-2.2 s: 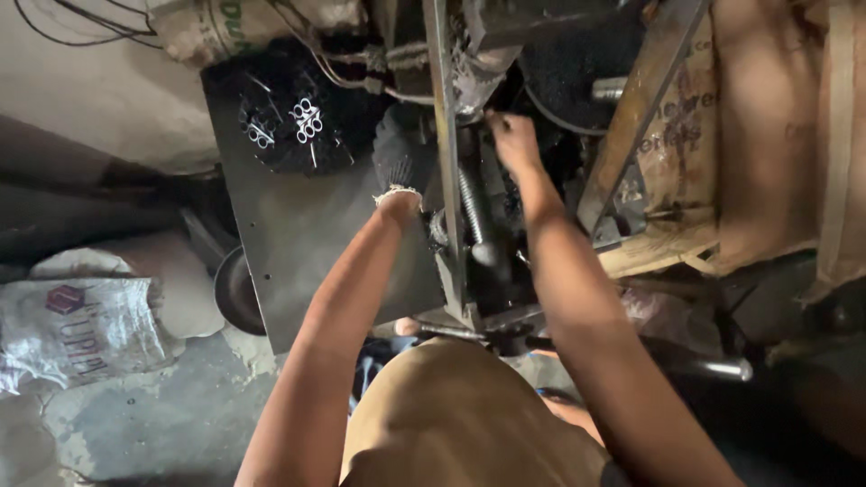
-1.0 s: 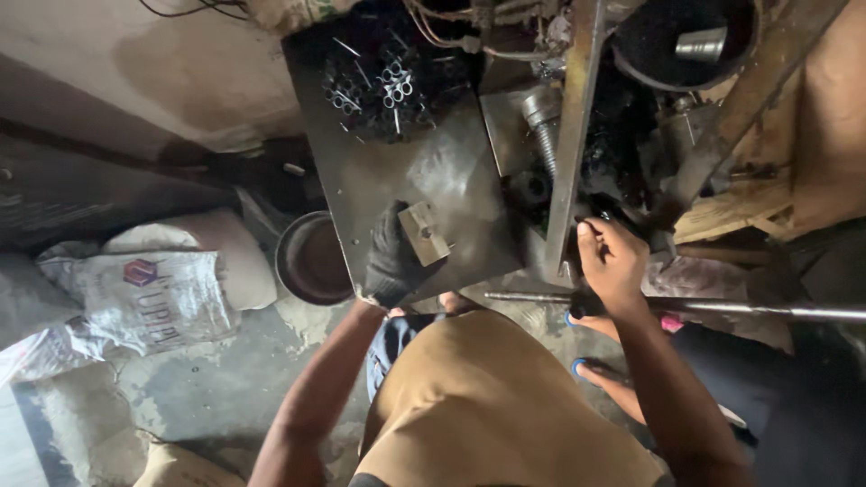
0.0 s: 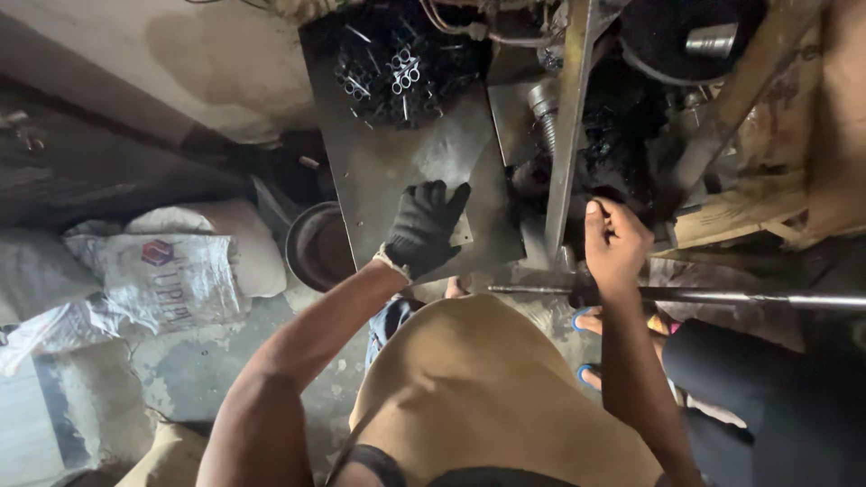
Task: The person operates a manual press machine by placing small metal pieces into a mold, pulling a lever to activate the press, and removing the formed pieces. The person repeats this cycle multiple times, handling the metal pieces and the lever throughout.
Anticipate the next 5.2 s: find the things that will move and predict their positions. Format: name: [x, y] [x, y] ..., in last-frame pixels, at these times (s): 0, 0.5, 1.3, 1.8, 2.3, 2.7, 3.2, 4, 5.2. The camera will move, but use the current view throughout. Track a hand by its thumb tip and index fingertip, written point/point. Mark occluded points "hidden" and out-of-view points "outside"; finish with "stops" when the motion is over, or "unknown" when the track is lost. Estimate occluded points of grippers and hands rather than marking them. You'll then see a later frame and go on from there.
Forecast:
split metal mold block: [457, 227] [423, 223] [409, 227] [413, 221] [412, 216] [415, 222] [405, 235] [474, 129] [525, 60]
black molded ring cluster: hidden [443, 210] [442, 210] [432, 142] hidden hidden hidden hidden hidden
left hand: [460, 248]/[461, 181] [416, 263]/[374, 200] [416, 268]/[365, 214] [418, 266]/[363, 211] [416, 268]/[372, 214] [415, 264]/[374, 208] [411, 261]/[397, 211] [484, 154]/[456, 133] [525, 79]/[512, 81]
right hand: [593, 203]/[597, 198] [471, 210]/[475, 203] [457, 195]/[466, 189] [453, 138]/[459, 146] [448, 127]/[450, 114] [472, 225]/[440, 183] [437, 260]/[409, 211] [602, 205]/[617, 183] [603, 204]/[607, 204]

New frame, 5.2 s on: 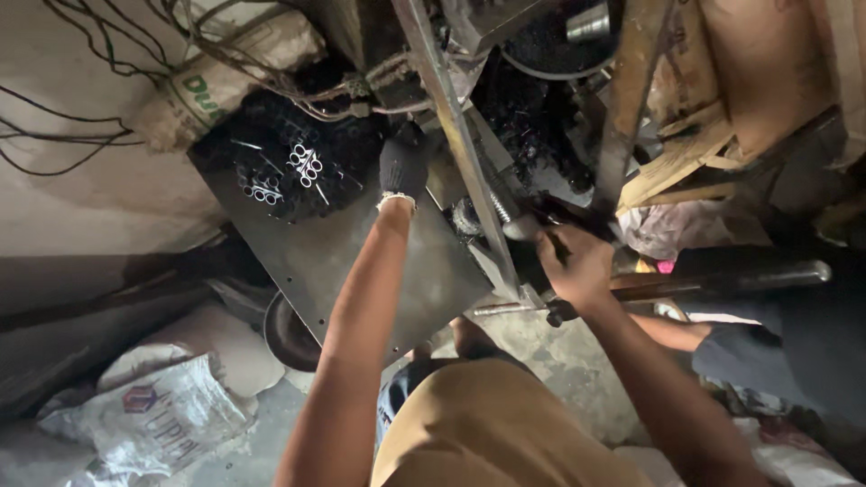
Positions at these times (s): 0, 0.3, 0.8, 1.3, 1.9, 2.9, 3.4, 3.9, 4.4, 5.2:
split metal mold block: [422, 124] [435, 119] [449, 120] hidden hidden hidden hidden hidden hidden hidden
long steel screw handle bar: [643, 289] [643, 289] [641, 286] [565, 292] [623, 271] [581, 271] [557, 290] [567, 291] [558, 287] [572, 289]
left hand: [432, 133]/[421, 136] [428, 135]/[419, 125] [387, 322]/[381, 305] [391, 364]/[388, 345] [504, 347]/[492, 306] [458, 380]/[441, 385] [495, 344]/[480, 346] [514, 342]/[511, 341] [509, 345]/[506, 343] [532, 342]/[517, 347]
right hand: [541, 236]/[545, 233] [542, 224]/[544, 219] [652, 317]/[664, 298] [517, 348]/[495, 338] [787, 197]/[805, 187] [697, 171]/[685, 172] [713, 171]/[689, 169] [728, 119]/[719, 105] [640, 93]/[634, 82] [642, 85]/[638, 81]

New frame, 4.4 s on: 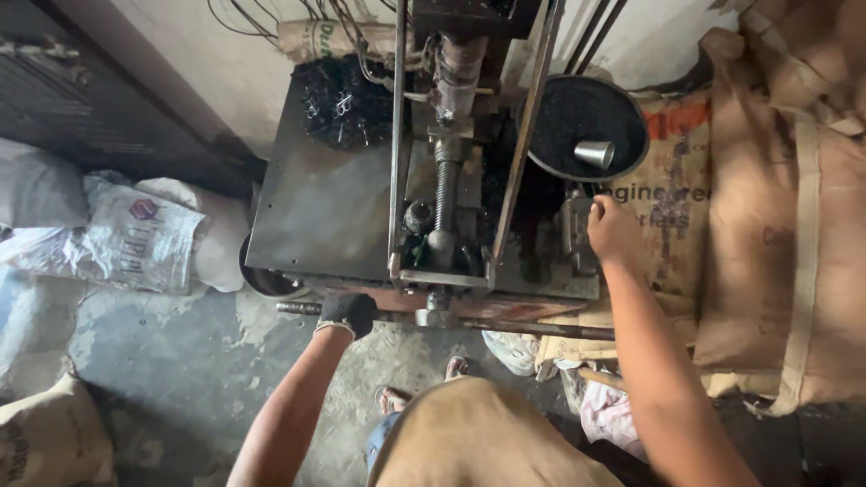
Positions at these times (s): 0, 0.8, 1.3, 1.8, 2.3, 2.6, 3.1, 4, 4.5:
left hand: [367, 315]/[368, 316] [380, 321]/[369, 320] stops
right hand: [595, 209]/[597, 201] [595, 198]/[599, 201] [596, 197]/[601, 204] [599, 193]/[601, 197] [597, 195]/[599, 193] [600, 196]/[600, 194] [603, 196]/[602, 194] [602, 244]/[611, 251] [616, 270]/[618, 257]

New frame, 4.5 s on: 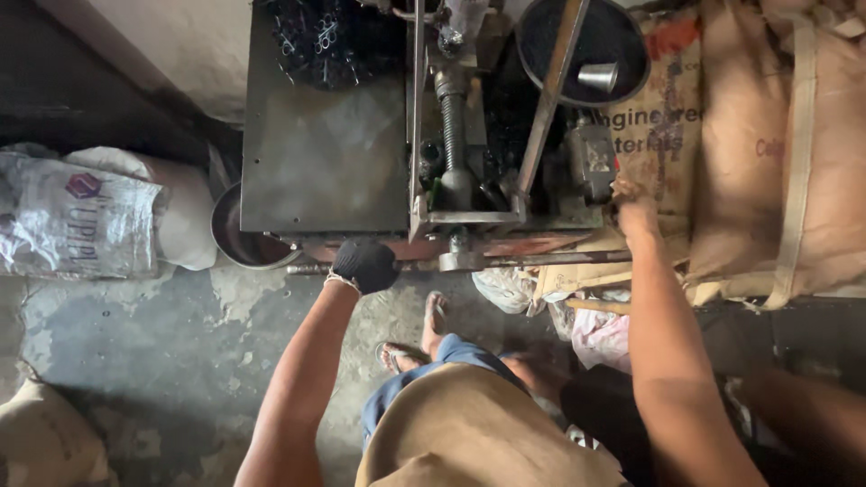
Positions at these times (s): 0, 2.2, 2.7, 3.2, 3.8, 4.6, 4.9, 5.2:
long steel screw handle bar: [460, 262] [461, 260] [469, 257] [536, 267] [515, 263] [521, 241] [506, 228] [506, 228]
left hand: [397, 266]/[383, 270] [334, 249]/[325, 251] [339, 253]/[327, 255] [366, 270]/[368, 264] [309, 192]/[315, 185] [320, 184]/[328, 178] [404, 97]/[405, 82] [427, 36]/[402, 16]

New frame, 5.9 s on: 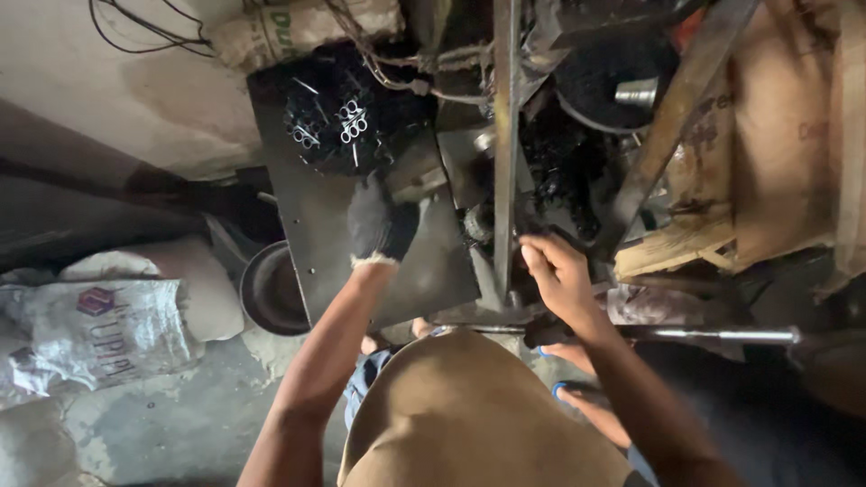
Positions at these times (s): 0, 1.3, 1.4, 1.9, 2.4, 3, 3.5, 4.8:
split metal mold block: [418, 183] [400, 251] [402, 254] [374, 258] [370, 267] [376, 268] stops
black molded ring cluster: hidden hidden hidden [388, 250] [396, 245] [383, 125] hidden hidden
left hand: [413, 196]/[384, 168] [410, 274]/[404, 207] [410, 276]/[406, 210] [376, 296]/[336, 236] [366, 316]/[308, 255] [372, 316]/[319, 261] [374, 317]/[325, 262] [381, 296]/[361, 229]
right hand: [528, 251]/[523, 241] [517, 244]/[524, 238] [518, 243]/[522, 237] [460, 297]/[458, 288] [415, 241]/[423, 230] [402, 129]/[404, 135] [408, 228]/[408, 202] [399, 292]/[393, 237]

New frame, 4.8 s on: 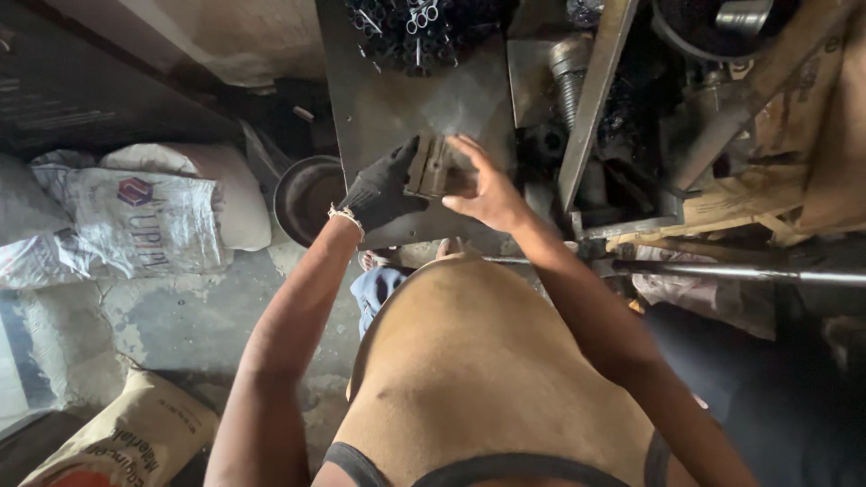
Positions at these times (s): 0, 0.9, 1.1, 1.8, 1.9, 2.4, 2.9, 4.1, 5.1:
split metal mold block: [432, 168] [525, 64] [534, 45] [536, 34] [539, 32] [572, 27] hidden hidden hidden
long steel screw handle bar: [663, 269] [663, 269] [663, 269] [663, 269] [663, 269] [663, 269] [527, 291] [625, 278] [561, 265]
left hand: [426, 205]/[416, 130] [525, 93]/[494, 63] [520, 75]/[497, 45] [543, 52]/[524, 50] [547, 53]/[529, 50] [489, 137]/[498, 120] [398, 233]/[395, 213] [492, 293]/[483, 279] [489, 286]/[476, 285]
right hand: [446, 203]/[449, 141] [611, 195]/[623, 183] [608, 192]/[619, 186] [611, 184]/[618, 195] [614, 181]/[618, 190] [700, 230]/[702, 216] [614, 271]/[616, 266] [847, 252]/[861, 241] [741, 214]/[717, 209]

